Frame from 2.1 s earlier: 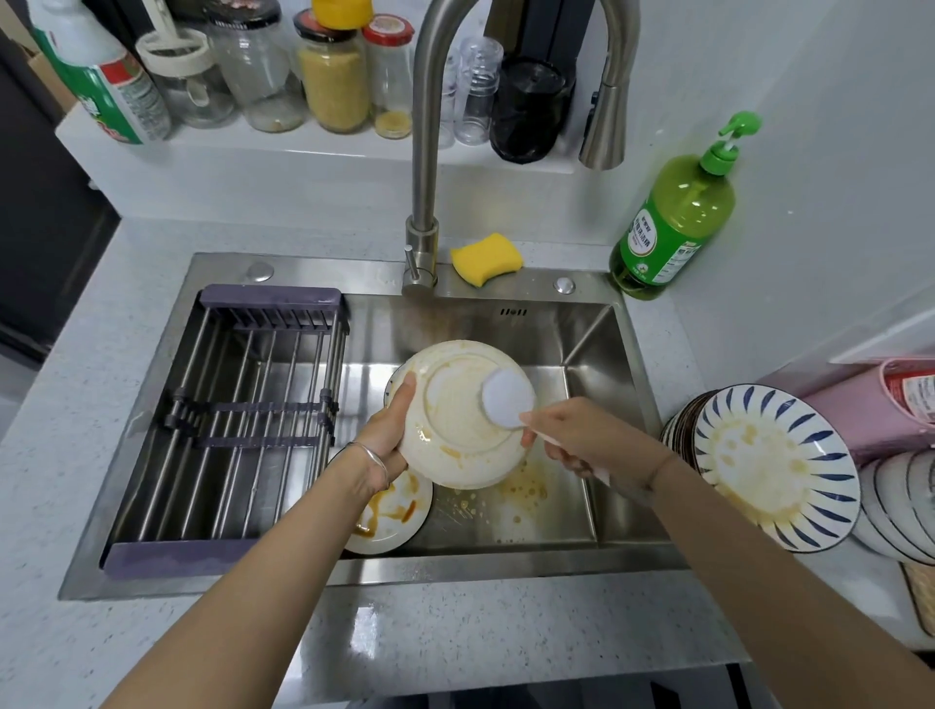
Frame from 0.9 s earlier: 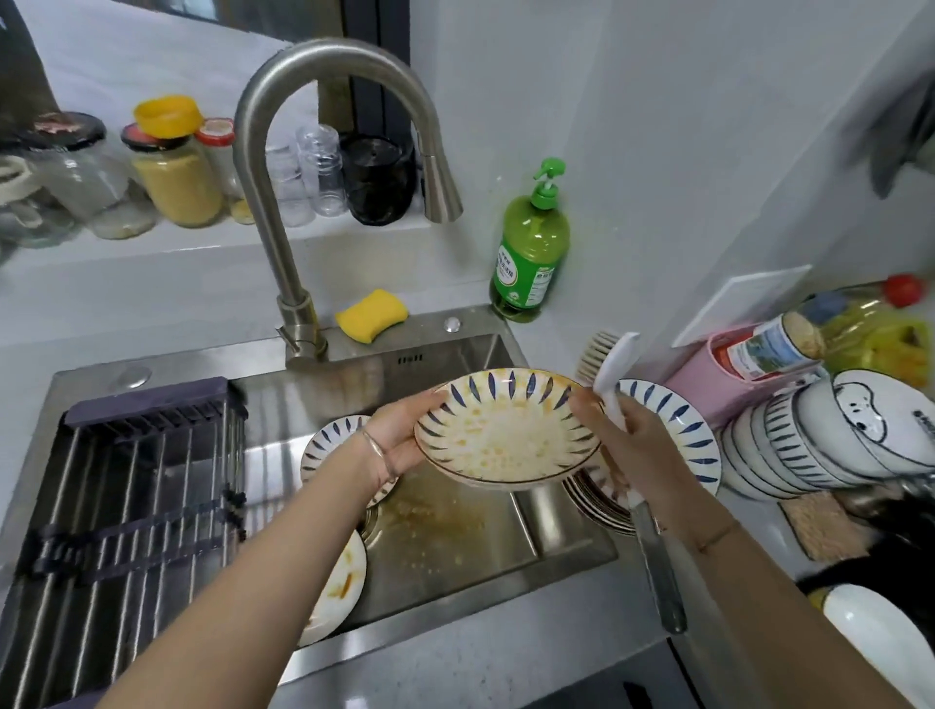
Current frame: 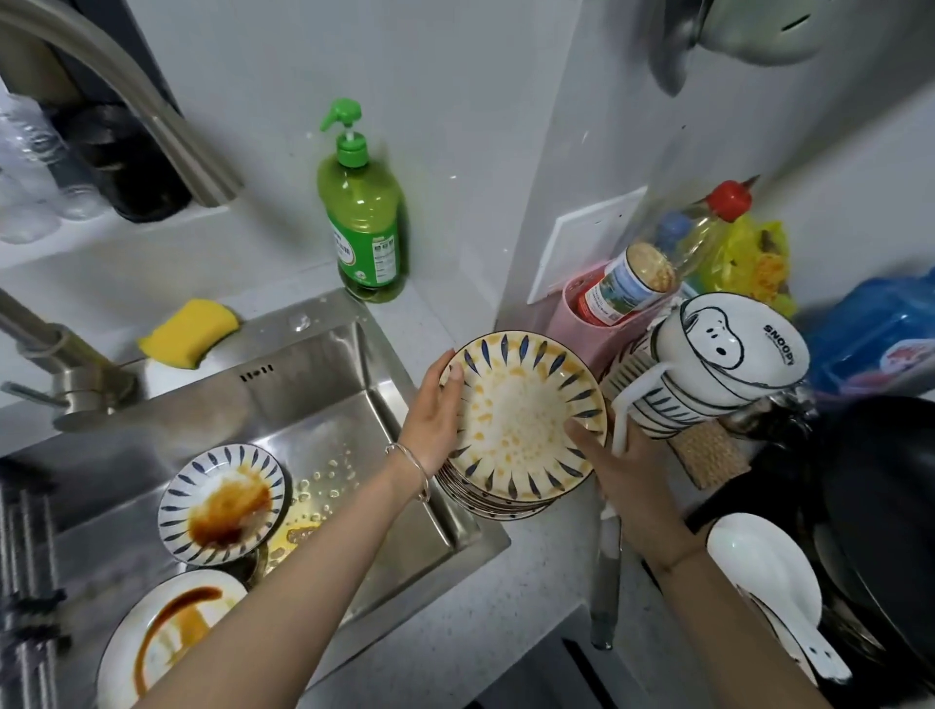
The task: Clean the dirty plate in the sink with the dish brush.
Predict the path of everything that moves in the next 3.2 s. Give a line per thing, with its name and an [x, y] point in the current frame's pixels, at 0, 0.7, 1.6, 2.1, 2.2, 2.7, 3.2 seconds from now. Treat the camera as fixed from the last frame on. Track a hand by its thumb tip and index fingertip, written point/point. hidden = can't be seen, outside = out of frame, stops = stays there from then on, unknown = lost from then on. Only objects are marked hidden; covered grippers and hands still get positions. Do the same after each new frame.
white dish brush with grey handle: [612, 504] [577, 484] [320, 492] [323, 501] [325, 492] [327, 500] [323, 484]
white plate with blue-striped rim: [522, 415] [502, 428] hidden hidden hidden hidden hidden
white plate with blue-striped rim: [222, 504] [222, 504] [234, 502] [236, 494] [236, 498] [212, 554] [215, 511]
left hand: [458, 364]/[457, 347] [399, 409]/[381, 385] [168, 502]/[167, 523] [152, 502]/[154, 504] [146, 501]/[153, 491] [136, 527]/[140, 519] [89, 547]/[107, 533]
right hand: [567, 421]/[576, 410] [508, 423]/[526, 383] [249, 488]/[251, 475] [251, 478]/[259, 465] [254, 478]/[256, 467] [267, 476]/[280, 499] [235, 490]/[270, 505]

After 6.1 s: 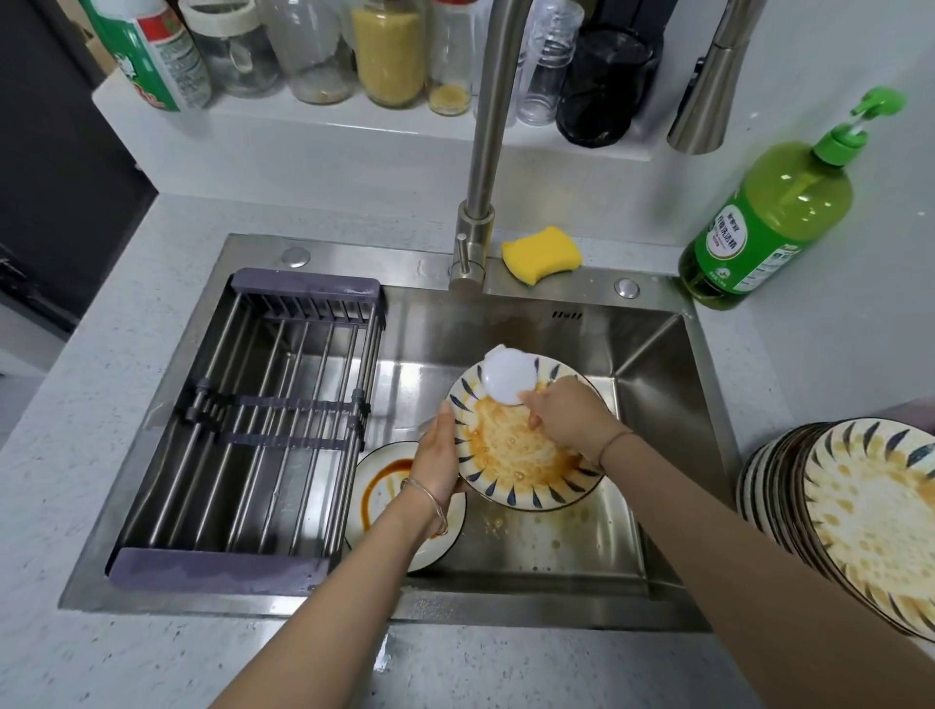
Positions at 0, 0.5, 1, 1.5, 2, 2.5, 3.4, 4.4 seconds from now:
white dish brush with grey handle: [584, 441] [559, 466] [559, 457] [560, 462] [564, 485] [595, 494] [601, 510] [589, 493]
white plate with blue-striped rim: [526, 434] [517, 425] [526, 413] [513, 402] [512, 410] [496, 414] [504, 427] [511, 445]
left hand: [445, 393]/[482, 399] [452, 391]/[482, 393] [444, 382]/[478, 387] [420, 378]/[464, 393] [425, 382]/[466, 400] [417, 379]/[449, 385] [425, 392]/[461, 400] [430, 405]/[463, 414]
right hand: [522, 386]/[532, 414] [506, 398]/[503, 428] [497, 387]/[496, 420] [476, 420]/[487, 459] [480, 442]/[497, 479] [519, 473]/[545, 509] [518, 478]/[538, 514] [509, 463]/[527, 494]

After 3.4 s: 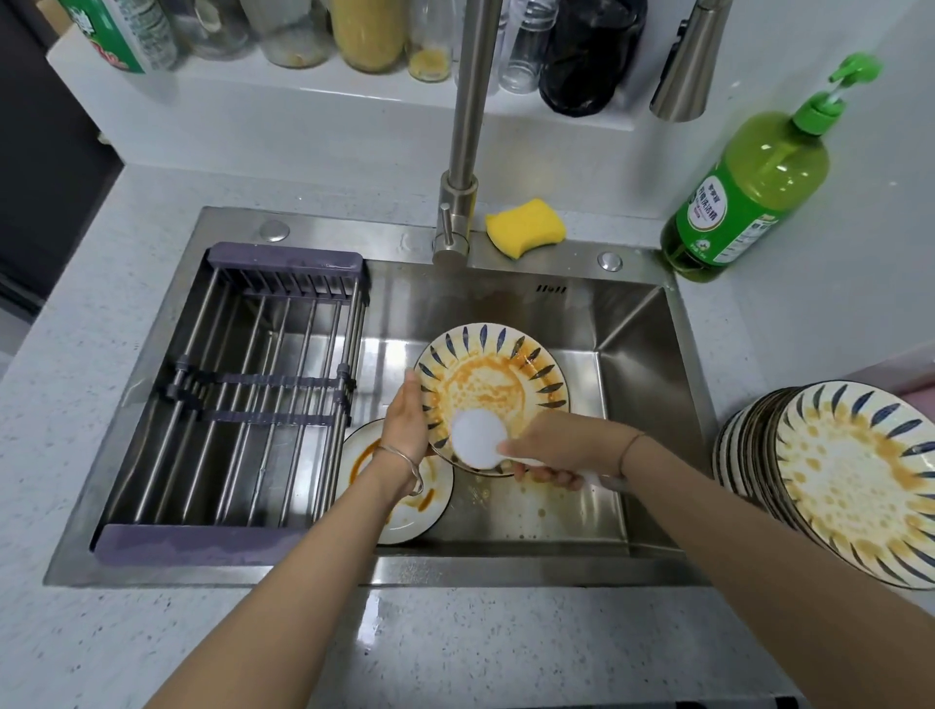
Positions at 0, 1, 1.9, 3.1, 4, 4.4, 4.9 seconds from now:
white dish brush with grey handle: [584, 474] [573, 459] [519, 432] [589, 409] [548, 448] [568, 460] [588, 469]
white plate with blue-striped rim: [489, 398] [497, 416] [509, 387] [502, 421] [487, 399] [466, 391] [462, 399]
left hand: [411, 365]/[447, 373] [416, 378]/[449, 387] [414, 360]/[460, 377] [427, 368]/[460, 387] [409, 360]/[444, 371] [390, 355]/[427, 367] [392, 360]/[421, 367]
right hand: [504, 446]/[524, 480] [495, 432]/[513, 461] [465, 357]/[466, 390] [521, 366]/[536, 393] [468, 420]/[488, 449] [495, 430]/[514, 459] [510, 437]/[528, 465]

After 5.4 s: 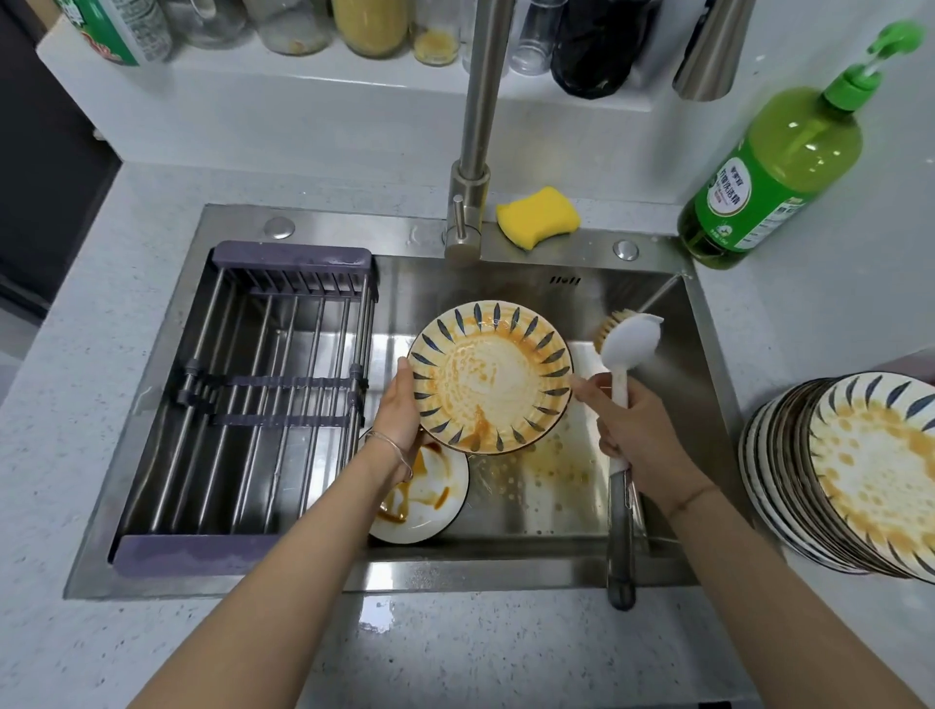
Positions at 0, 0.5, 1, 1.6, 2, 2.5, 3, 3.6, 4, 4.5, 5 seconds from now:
white dish brush with grey handle: [619, 456] [602, 481] [614, 475] [586, 455] [597, 443] [635, 424] [631, 468] [600, 430] [611, 441] [614, 466] [651, 388]
white plate with blue-striped rim: [488, 377] [538, 387] [519, 373] [509, 411] [505, 407] [489, 406] [484, 404] [506, 433] [496, 420] [501, 392] [517, 379]
left hand: [404, 353]/[435, 363] [542, 426]/[498, 339] [510, 421]/[532, 370] [516, 427]/[499, 376] [505, 418]/[498, 368] [501, 422]/[485, 364] [491, 417]/[474, 361] [507, 446]/[508, 394] [504, 430]/[502, 364] [482, 393]/[475, 355] [497, 393]/[495, 357]
right hand: [574, 378]/[580, 393] [563, 383]/[566, 403] [577, 359]/[554, 393] [511, 391]/[514, 428] [519, 383]/[519, 421] [567, 361]/[553, 397] [574, 376]/[554, 408] [523, 368]/[521, 409] [550, 356]/[542, 396] [564, 373]/[562, 396] [556, 374]/[575, 350]

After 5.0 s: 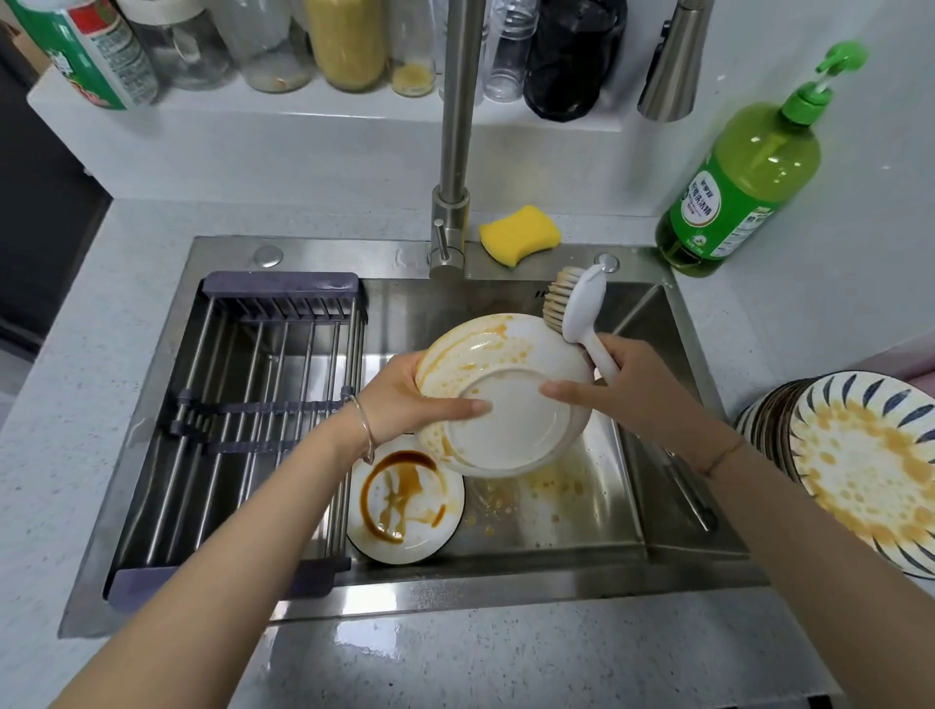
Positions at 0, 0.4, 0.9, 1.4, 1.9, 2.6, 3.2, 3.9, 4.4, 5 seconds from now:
white dish brush with grey handle: [631, 398] [637, 439] [620, 418] [620, 441] [626, 464] [612, 496] [568, 548] [617, 553] [704, 443] [696, 411]
white plate with blue-striped rim: [503, 395] [466, 382] [476, 397] [473, 397] [467, 389] [461, 379] [475, 368] [481, 374] [534, 414] [520, 400]
left hand: [484, 409]/[481, 374] [457, 395]/[449, 371] [478, 413]/[469, 388] [470, 407]/[460, 383] [459, 395]/[446, 369] [443, 379]/[446, 377] [460, 365]/[472, 370] [470, 372]/[475, 373] [517, 412]/[510, 404] [499, 381]/[492, 383]
right hand: [540, 388]/[557, 364] [588, 358]/[569, 381] [548, 345]/[539, 380] [550, 357]/[537, 391] [567, 376]/[549, 406] [560, 404]/[543, 433] [500, 461]/[498, 498] [554, 444]/[543, 480] [623, 365]/[622, 401] [610, 335]/[613, 370]

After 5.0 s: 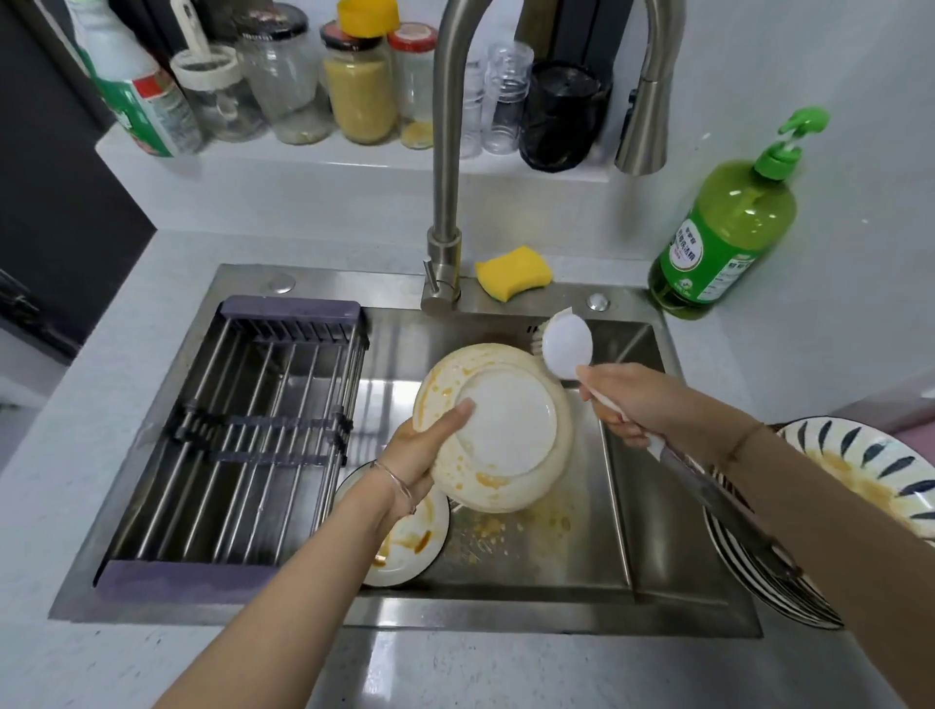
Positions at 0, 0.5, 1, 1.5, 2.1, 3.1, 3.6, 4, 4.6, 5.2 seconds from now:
white dish brush with grey handle: [656, 446] [626, 475] [627, 499] [596, 503] [602, 464] [617, 526] [625, 507] [615, 505] [830, 530] outside
white plate with blue-striped rim: [492, 427] [489, 435] [488, 428] [494, 434] [491, 443] [469, 445] [491, 433] [504, 421] [658, 405] [903, 510]
left hand: [470, 406]/[470, 409] [451, 394]/[462, 411] [449, 394]/[464, 410] [457, 397]/[470, 414] [449, 404]/[466, 418] [433, 407]/[451, 424] [421, 393]/[471, 409] [418, 382]/[481, 414] [582, 344]/[612, 335] [831, 372]/[891, 422]
right hand: [577, 369]/[579, 402] [542, 415]/[550, 447] [539, 447]/[549, 476] [512, 447]/[526, 480] [522, 408]/[532, 437] [535, 467]/[545, 501] [577, 415]/[583, 441] [581, 386]/[572, 427] [780, 398]/[771, 414] outside

